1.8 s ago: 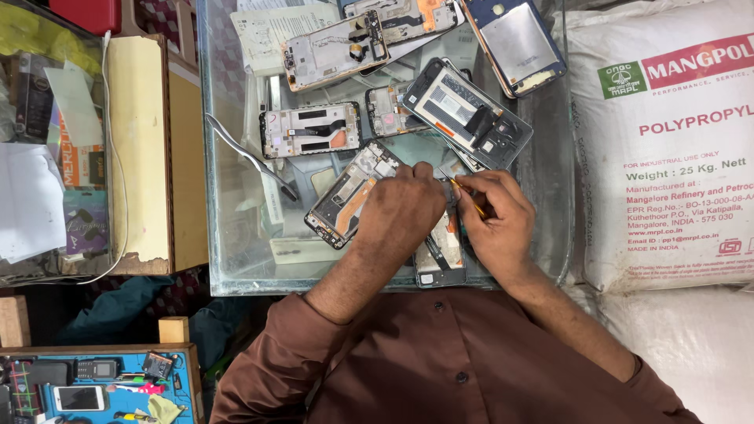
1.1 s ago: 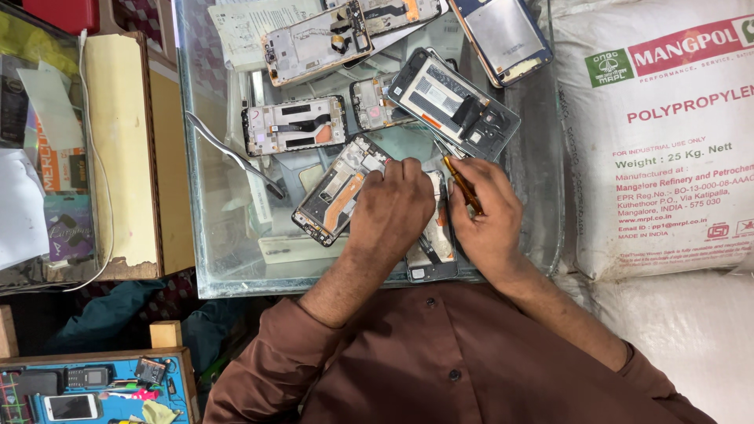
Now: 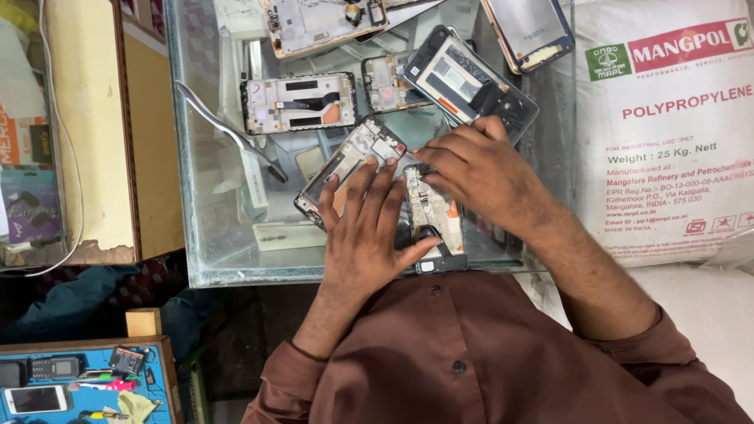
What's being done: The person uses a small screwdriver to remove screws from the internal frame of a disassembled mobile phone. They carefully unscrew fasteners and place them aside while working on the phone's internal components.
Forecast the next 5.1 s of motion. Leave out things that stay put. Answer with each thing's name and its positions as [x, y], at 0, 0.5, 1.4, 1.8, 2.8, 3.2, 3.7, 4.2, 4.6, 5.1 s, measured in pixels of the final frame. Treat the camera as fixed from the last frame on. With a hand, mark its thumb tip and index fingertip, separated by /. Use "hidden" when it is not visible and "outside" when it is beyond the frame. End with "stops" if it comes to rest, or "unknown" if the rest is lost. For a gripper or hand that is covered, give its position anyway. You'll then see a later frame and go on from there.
left hand: [437, 238]/[397, 186] [437, 243]/[400, 187] [432, 226]/[401, 171] [434, 226]/[403, 175] [422, 207]/[406, 165] [419, 208]/[402, 164] [416, 210]/[415, 190] stops
right hand: [424, 188]/[418, 154] [419, 180]/[408, 153] [416, 168]/[413, 162] [415, 168]/[405, 154] [453, 210]/[456, 196] [452, 208]/[458, 175] [441, 193]/[440, 170] [441, 194]/[438, 166] [440, 193]/[437, 164] [439, 194]/[438, 172]

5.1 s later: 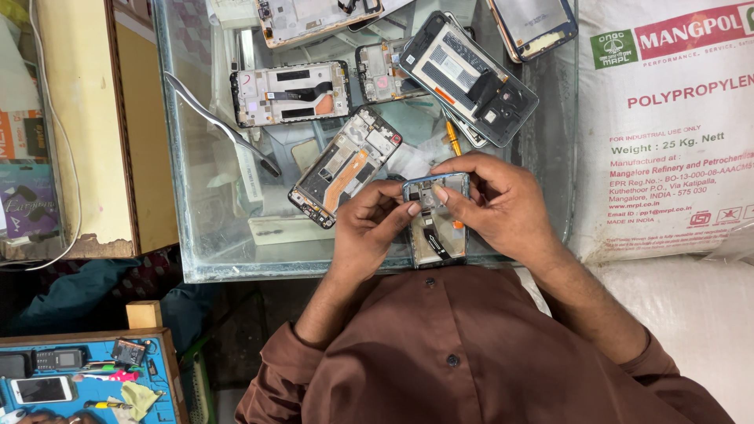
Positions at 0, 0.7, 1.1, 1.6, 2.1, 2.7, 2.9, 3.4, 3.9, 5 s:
small orange screwdriver: [456, 145] [456, 145] [456, 145] [464, 155] [490, 151] [454, 169] [451, 166] [445, 174] [438, 155] [454, 156]
blue-edged phone frame with black flex cable: [437, 220] [430, 217] [426, 210] [424, 210] [425, 211] [422, 213] [423, 213] [426, 216] stops
left hand: [413, 209]/[410, 194] [411, 202]/[407, 171] [398, 190]/[391, 163] [395, 184]/[388, 160] [398, 188]/[391, 160] [401, 188]/[389, 157] [400, 189]/[389, 157] [405, 192]/[392, 158] stops
right hand: [439, 195]/[437, 172] [459, 173]/[458, 147] [477, 175]/[490, 159] [470, 179]/[472, 153] [528, 148]/[531, 134] [474, 169]/[482, 152] [470, 168]/[477, 154] [450, 181]/[463, 161] [433, 162]/[455, 120] [446, 163]/[478, 128]

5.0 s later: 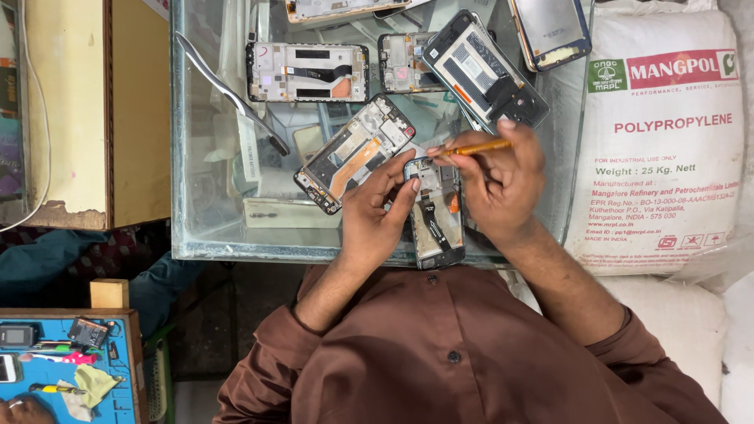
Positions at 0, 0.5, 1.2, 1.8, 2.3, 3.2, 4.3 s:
small orange screwdriver: [474, 148] [466, 120] [474, 166] [468, 152] [467, 127] [471, 154] [509, 150]
right hand: [462, 156]/[501, 122] [455, 133]/[485, 82] [460, 171]/[511, 152] [458, 158]/[489, 128] [452, 138]/[480, 89] [460, 159]/[486, 131] [493, 147]/[548, 134]

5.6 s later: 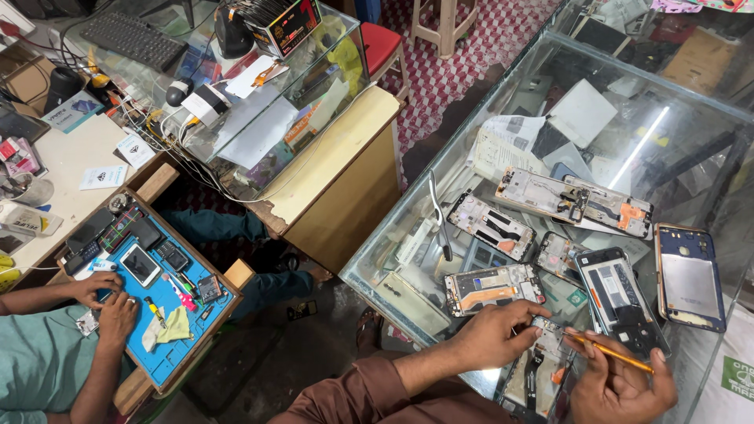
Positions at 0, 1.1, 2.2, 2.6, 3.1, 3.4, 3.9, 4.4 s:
right hand: [601, 345]/[649, 353] [593, 342]/[641, 348] [599, 340]/[650, 338] [595, 337]/[648, 341] [594, 339]/[646, 339] [596, 338]/[650, 342] [596, 341]/[659, 342] [595, 346]/[660, 353]

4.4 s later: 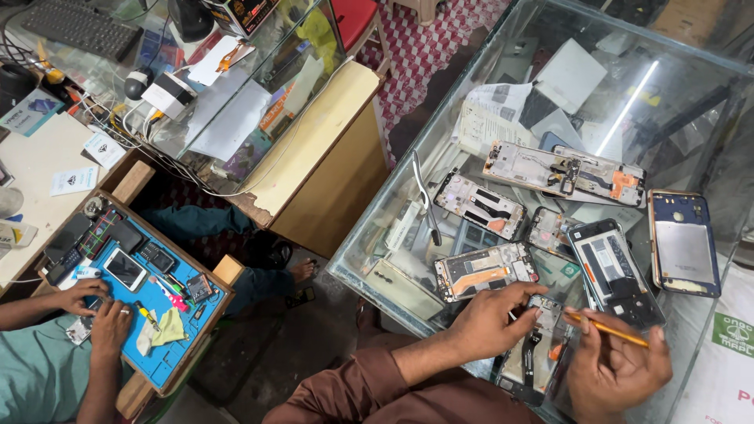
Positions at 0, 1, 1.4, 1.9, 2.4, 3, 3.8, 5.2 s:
right hand: [590, 324]/[655, 329] [589, 321]/[644, 327] [585, 319]/[637, 317] [584, 315]/[642, 308] [576, 321]/[642, 313] [568, 320]/[636, 318] [574, 321]/[634, 319] [583, 314]/[646, 313]

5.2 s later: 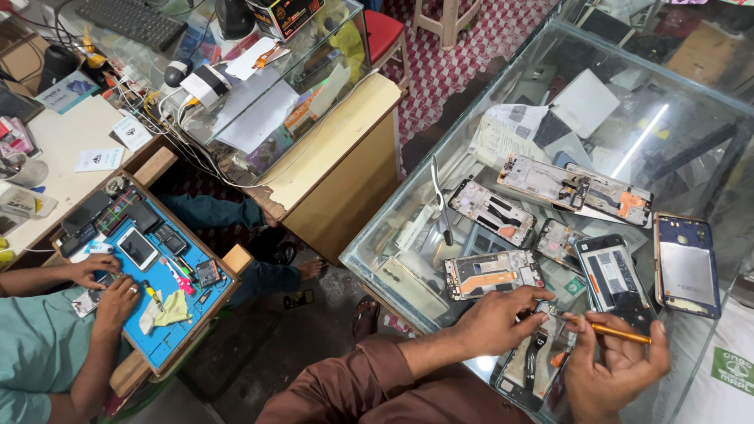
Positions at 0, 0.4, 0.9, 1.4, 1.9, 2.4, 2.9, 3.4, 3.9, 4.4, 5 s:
small orange screwdriver: [610, 331] [618, 336] [612, 336] [615, 335] [612, 332] [612, 328] [604, 333] [596, 323] [601, 325] [594, 333] [601, 331]
blue-edged phone frame with black flex cable: [535, 357] [537, 353] [523, 349] [521, 346] stops
right hand: [586, 324]/[649, 325] [593, 326]/[658, 337] [589, 328]/[650, 333] [592, 327]/[651, 331] [589, 326]/[649, 322] [575, 326]/[652, 318] [578, 326]/[643, 327] [573, 321]/[627, 317] [578, 322]/[634, 316] [571, 325]/[624, 325] [579, 327]/[637, 324]

